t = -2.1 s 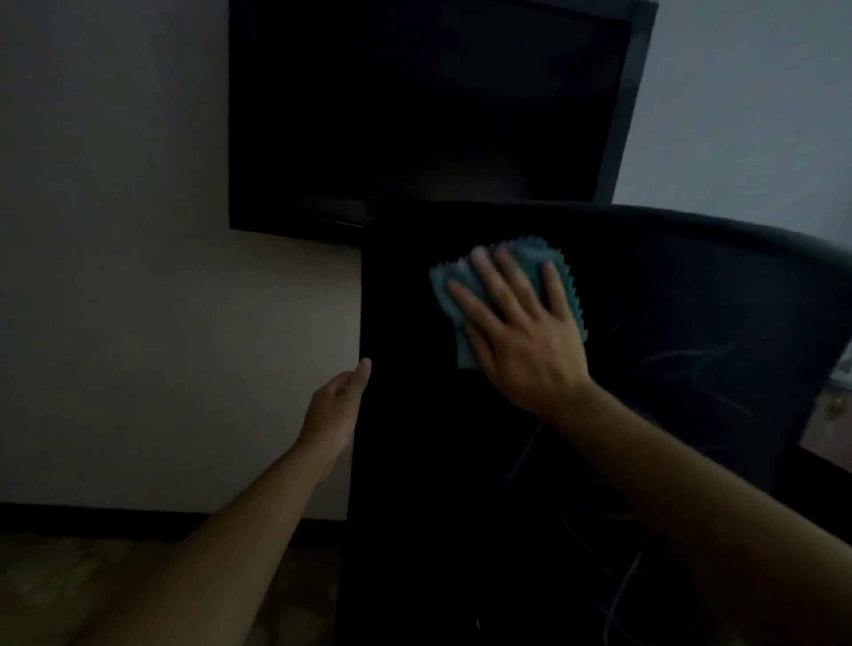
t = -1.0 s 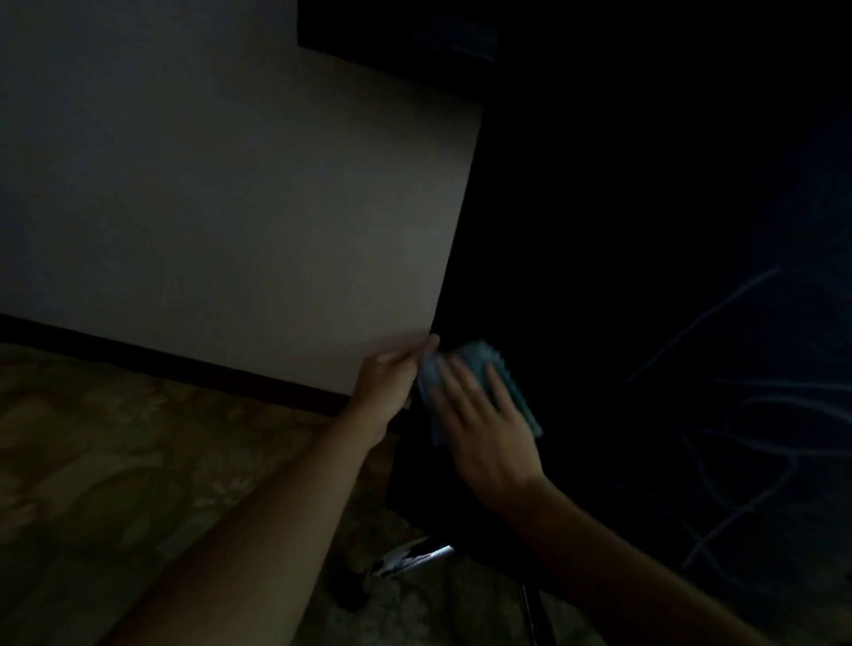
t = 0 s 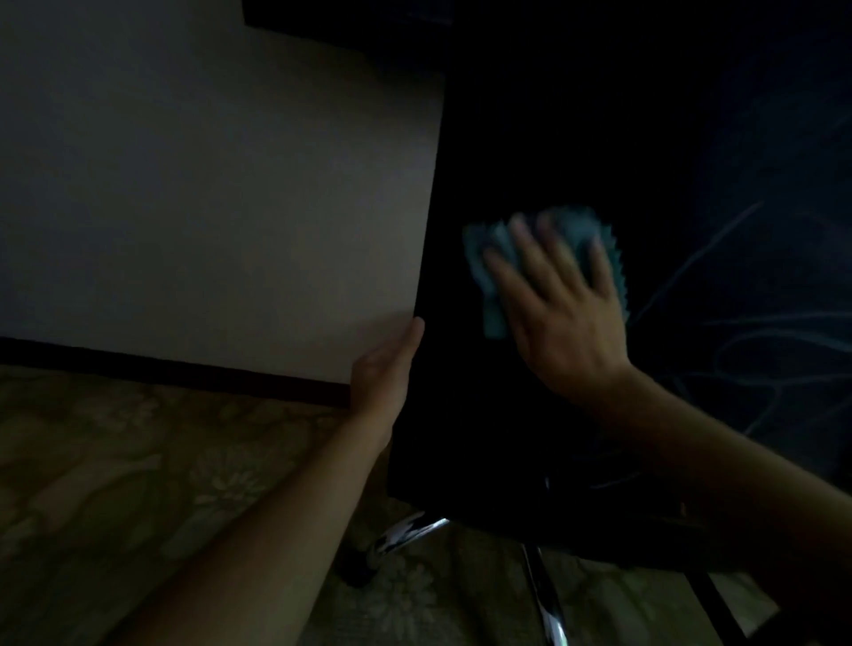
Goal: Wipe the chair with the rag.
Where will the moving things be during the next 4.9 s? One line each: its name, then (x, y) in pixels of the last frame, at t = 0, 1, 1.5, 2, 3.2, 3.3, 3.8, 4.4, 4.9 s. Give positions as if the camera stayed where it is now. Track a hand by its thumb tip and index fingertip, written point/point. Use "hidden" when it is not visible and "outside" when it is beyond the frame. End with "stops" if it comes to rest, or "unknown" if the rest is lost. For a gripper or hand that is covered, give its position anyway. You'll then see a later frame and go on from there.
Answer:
teal rag: (543, 264) (443, 460) (420, 464) (481, 427) (560, 492) (580, 483) (583, 535) (597, 461) (670, 350)
left hand: (421, 320)/(427, 337) (385, 406)/(403, 418) (358, 430)/(391, 444) (387, 483)/(414, 478) (456, 507)/(494, 499) (464, 507)/(501, 499) (492, 524)/(521, 508) (505, 515)/(528, 520) (651, 467)/(640, 395)
right hand: (507, 295)/(493, 240) (436, 481)/(403, 441) (411, 492)/(380, 456) (469, 449)/(443, 413) (550, 507)/(520, 480) (568, 502)/(546, 471) (576, 551)/(544, 524) (578, 475)/(559, 440) (616, 378)/(644, 328)

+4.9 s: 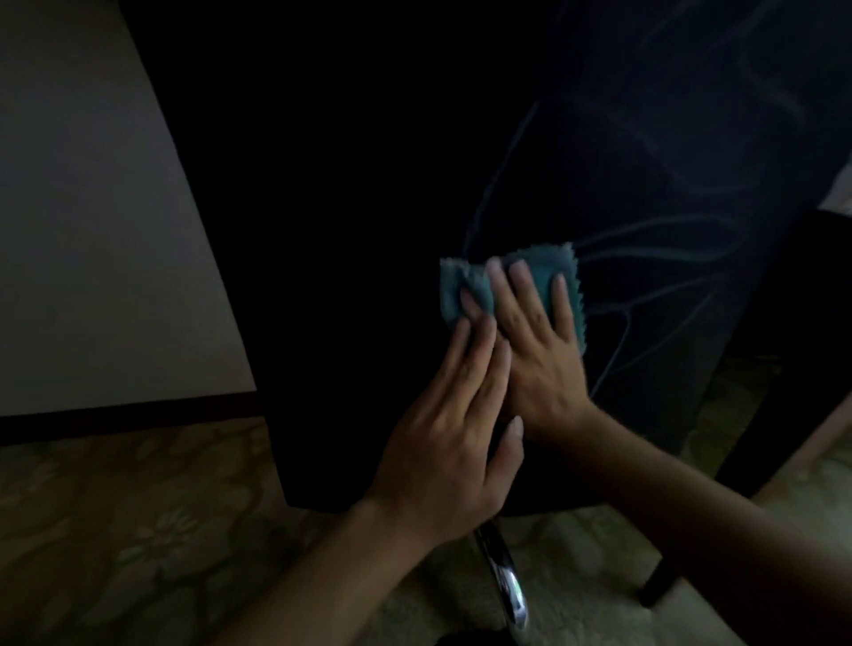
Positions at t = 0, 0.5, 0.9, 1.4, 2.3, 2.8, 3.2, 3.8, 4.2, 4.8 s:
teal rag: (514, 293) (500, 248) (564, 29) (547, 101) (700, 71) (702, 132) outside (786, 102) (777, 176) (810, 125)
left hand: (514, 423)/(494, 348) (497, 372)/(486, 296) (500, 238)/(492, 195) (521, 184)/(533, 162) (630, 200)/(672, 163) (660, 216)/(648, 213) outside (664, 213)/(732, 167) (671, 280)/(733, 234) (673, 233)/(752, 196)
right hand: (470, 335)/(480, 274) (456, 301)/(453, 229) (502, 111)/outside (487, 210)/(478, 89) (612, 180)/(637, 61) (620, 227)/(653, 120) outside (696, 186)/(772, 73) (705, 231)/(744, 177) (713, 206)/(795, 107)

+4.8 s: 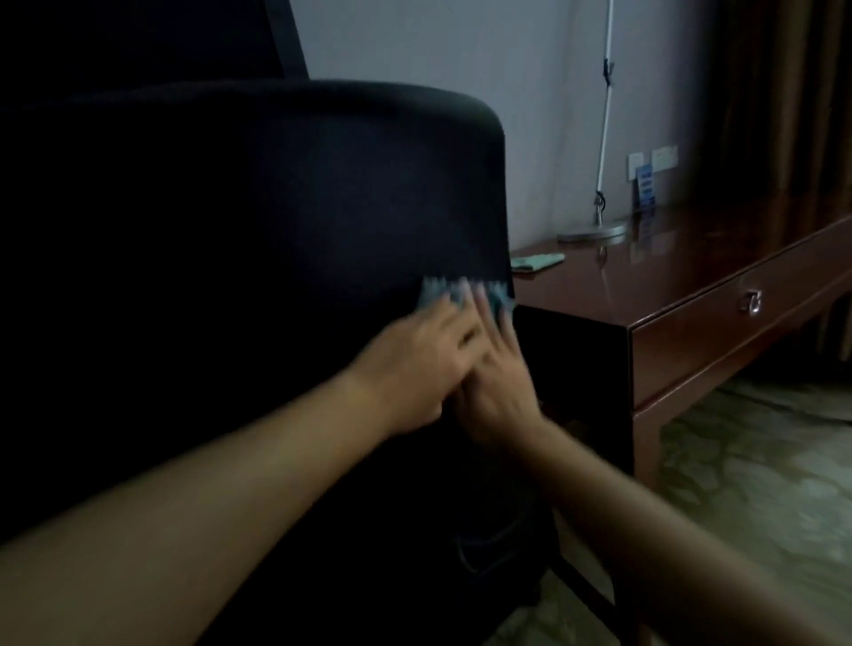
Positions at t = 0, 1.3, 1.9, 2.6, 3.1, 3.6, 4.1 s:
teal rag: (466, 300) (419, 523) (475, 334) (420, 537) (409, 473) (479, 514) (530, 493)
left hand: (412, 398)/(455, 353) (400, 577)/(436, 516) (435, 396)/(463, 358) (372, 618)/(399, 569) (386, 530)/(401, 516) (447, 594)/(470, 560) (474, 614)/(488, 592)
right hand: (441, 361)/(452, 291) (347, 584)/(386, 518) (437, 389)/(465, 335) (370, 593)/(404, 527) (382, 526)/(397, 470) (442, 553)/(471, 503) (506, 511)/(520, 482)

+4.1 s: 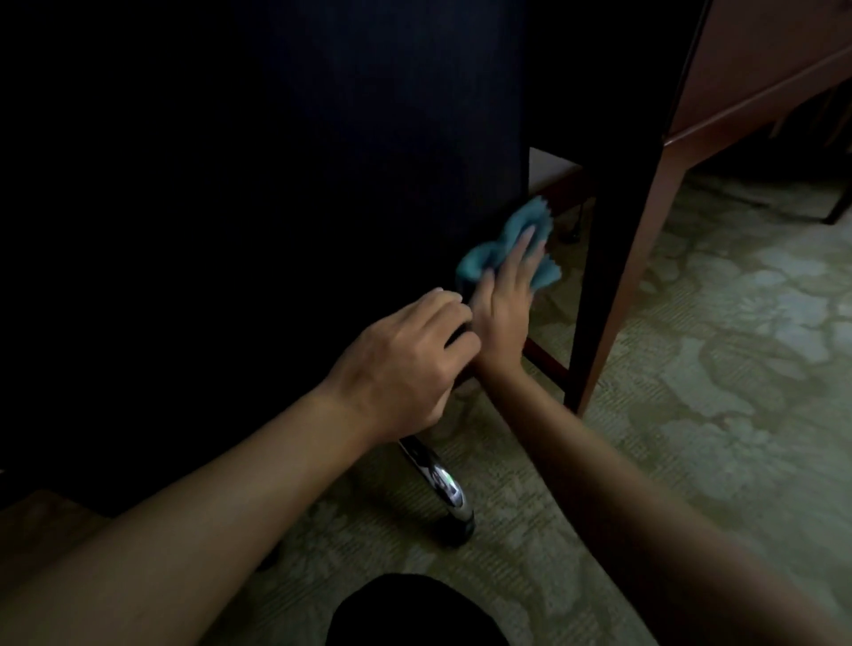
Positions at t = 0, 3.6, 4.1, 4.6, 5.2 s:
teal rag: (511, 253) outside outside hidden hidden
left hand: (441, 360)/(457, 341) (28, 394)/outside unknown

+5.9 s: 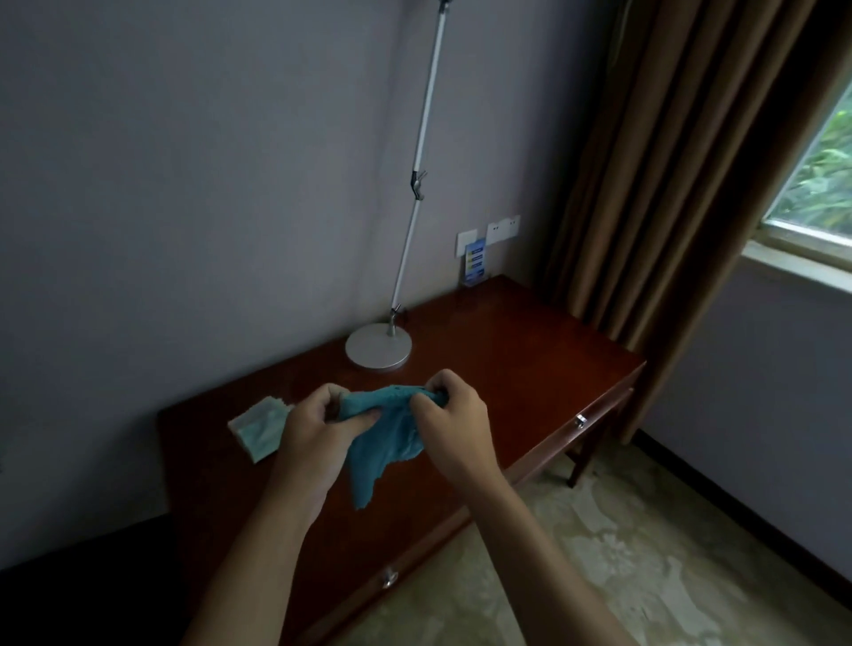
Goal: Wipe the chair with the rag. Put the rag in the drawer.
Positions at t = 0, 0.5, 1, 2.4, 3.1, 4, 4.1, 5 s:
teal rag: (386, 429) (397, 425) (373, 472) (348, 462) (348, 462) (348, 462) (344, 462) (367, 476)
pale green folded cloth: (262, 428) (262, 428) (262, 428) (262, 428) (262, 428) (262, 428) (262, 428) (283, 440)
wooden drawer with ring pull: (390, 575) (390, 575) (390, 575) (390, 584) (430, 638) (416, 631) stops
left hand: (378, 411)/(363, 414) (383, 401)/(372, 398) (356, 456)/(347, 454) (402, 589)/(404, 591) outside (290, 476)/(291, 480) (277, 455)/(269, 459) (268, 459)/(265, 460)
right hand: (417, 398)/(417, 402) (413, 388)/(410, 384) (378, 432)/(372, 431) (429, 579)/(414, 561) outside (359, 466)/(360, 454) (342, 448)/(352, 433) (355, 460)/(362, 450)

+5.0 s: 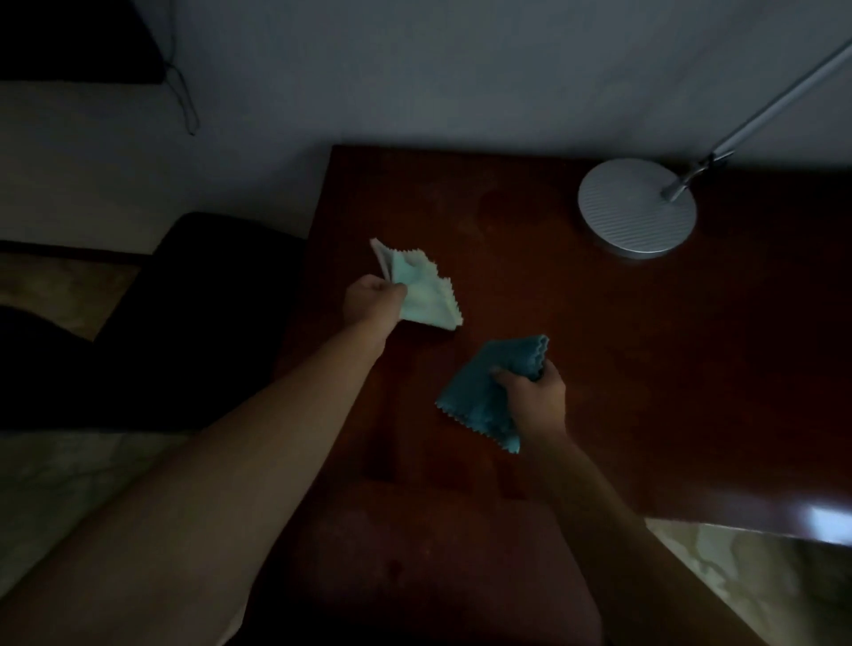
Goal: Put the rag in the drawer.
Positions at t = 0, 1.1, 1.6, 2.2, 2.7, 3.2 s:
teal rag: (495, 390) (405, 599) (425, 576) (429, 528) (429, 528) hidden
pale green folded cloth: (419, 286) outside outside outside outside hidden
wooden drawer with ring pull: (433, 566) (433, 566) (447, 601) (449, 566) (453, 535) (451, 499)
left hand: (399, 288)/(395, 287) (311, 604)/(312, 579) outside/(321, 638) (344, 605)/(324, 598) (352, 520)/(376, 536) (383, 451)/(399, 464)
right hand: (493, 367)/(511, 356) (414, 582)/(407, 561) (432, 622)/(448, 572) (409, 619)/(429, 591) (466, 549)/(450, 546) (465, 490)/(455, 484)

